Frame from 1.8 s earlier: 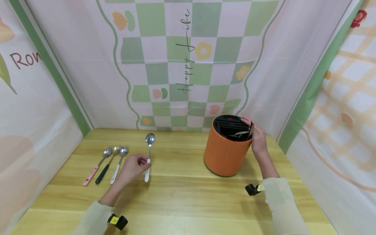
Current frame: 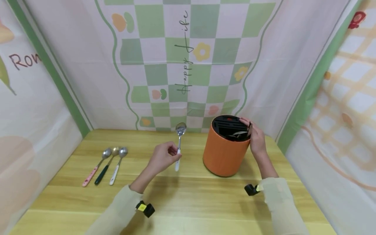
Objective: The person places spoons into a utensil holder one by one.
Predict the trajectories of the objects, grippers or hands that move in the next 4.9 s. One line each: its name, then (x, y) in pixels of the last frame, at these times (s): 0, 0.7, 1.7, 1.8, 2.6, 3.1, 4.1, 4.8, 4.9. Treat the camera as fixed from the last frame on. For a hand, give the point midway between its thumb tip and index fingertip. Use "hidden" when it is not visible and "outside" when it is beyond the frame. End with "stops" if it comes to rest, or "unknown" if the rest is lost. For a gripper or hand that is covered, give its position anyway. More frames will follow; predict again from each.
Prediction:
steel spoon with white handle: (179, 147) (200, 127) (226, 109) (227, 109) hidden hidden hidden hidden hidden
left hand: (188, 155) (209, 136) (235, 117) (236, 118) (235, 126) (214, 130) (160, 155) (135, 164) (134, 164)

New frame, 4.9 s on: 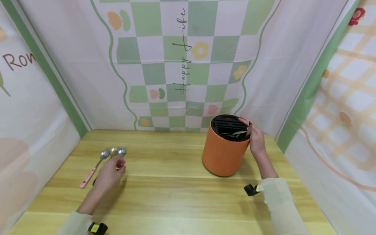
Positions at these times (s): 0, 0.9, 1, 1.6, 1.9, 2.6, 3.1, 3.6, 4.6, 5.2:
steel spoon with white patterned handle: (118, 163) (116, 166) (116, 166) (117, 166) (118, 166) (126, 161) (134, 161) (140, 160) (159, 157) (172, 148)
left hand: (132, 165) (123, 171) (123, 172) (124, 172) (125, 172) (135, 166) (142, 166) (149, 165) (168, 163) (181, 155)

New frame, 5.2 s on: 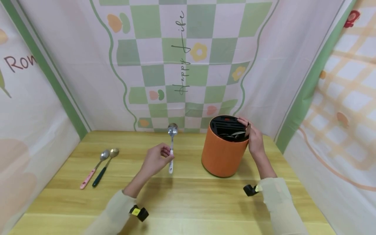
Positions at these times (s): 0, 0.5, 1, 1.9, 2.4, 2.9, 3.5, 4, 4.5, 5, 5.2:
steel spoon with white patterned handle: (172, 149) (185, 142) (192, 133) (217, 111) (225, 114) (224, 117) (231, 130) stops
left hand: (181, 155) (194, 148) (201, 140) (226, 117) (233, 119) (231, 122) (212, 127) (190, 136) (171, 145) (149, 153) (139, 157)

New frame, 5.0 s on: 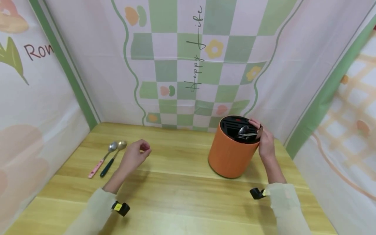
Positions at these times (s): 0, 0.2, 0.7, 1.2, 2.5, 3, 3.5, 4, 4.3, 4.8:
gold spoon with dark green handle: (113, 159) (113, 159) (113, 159) (113, 159) (116, 159) (117, 159) (119, 158) (127, 155) (133, 155) (144, 152)
left hand: (158, 150) (148, 153) (133, 157) (122, 161) (120, 164) (120, 164) (123, 162) (132, 160) (137, 160) (147, 158)

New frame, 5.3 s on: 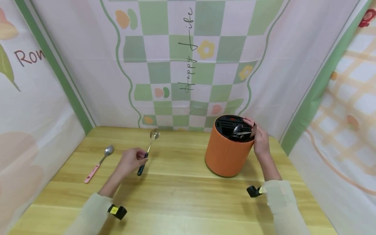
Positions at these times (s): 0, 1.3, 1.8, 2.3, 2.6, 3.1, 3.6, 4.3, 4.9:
gold spoon with dark green handle: (147, 152) (169, 144) (178, 137) (194, 127) (205, 120) (225, 105) (233, 113) (230, 118) (228, 130)
left hand: (155, 158) (177, 150) (187, 143) (202, 135) (213, 128) (233, 115) (239, 119) (238, 124) (223, 126)

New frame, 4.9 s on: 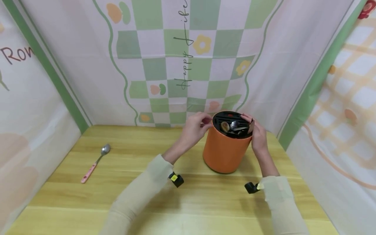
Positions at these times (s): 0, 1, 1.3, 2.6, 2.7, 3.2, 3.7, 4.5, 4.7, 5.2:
steel spoon with pink handle: (96, 163) (96, 163) (96, 163) (96, 163) (96, 163) (96, 163) (96, 163) (85, 161) (85, 161) (89, 160)
left hand: (220, 123) (181, 136) (173, 140) (138, 156) (135, 157) (118, 159) (108, 162) (99, 165) (100, 166) (104, 169)

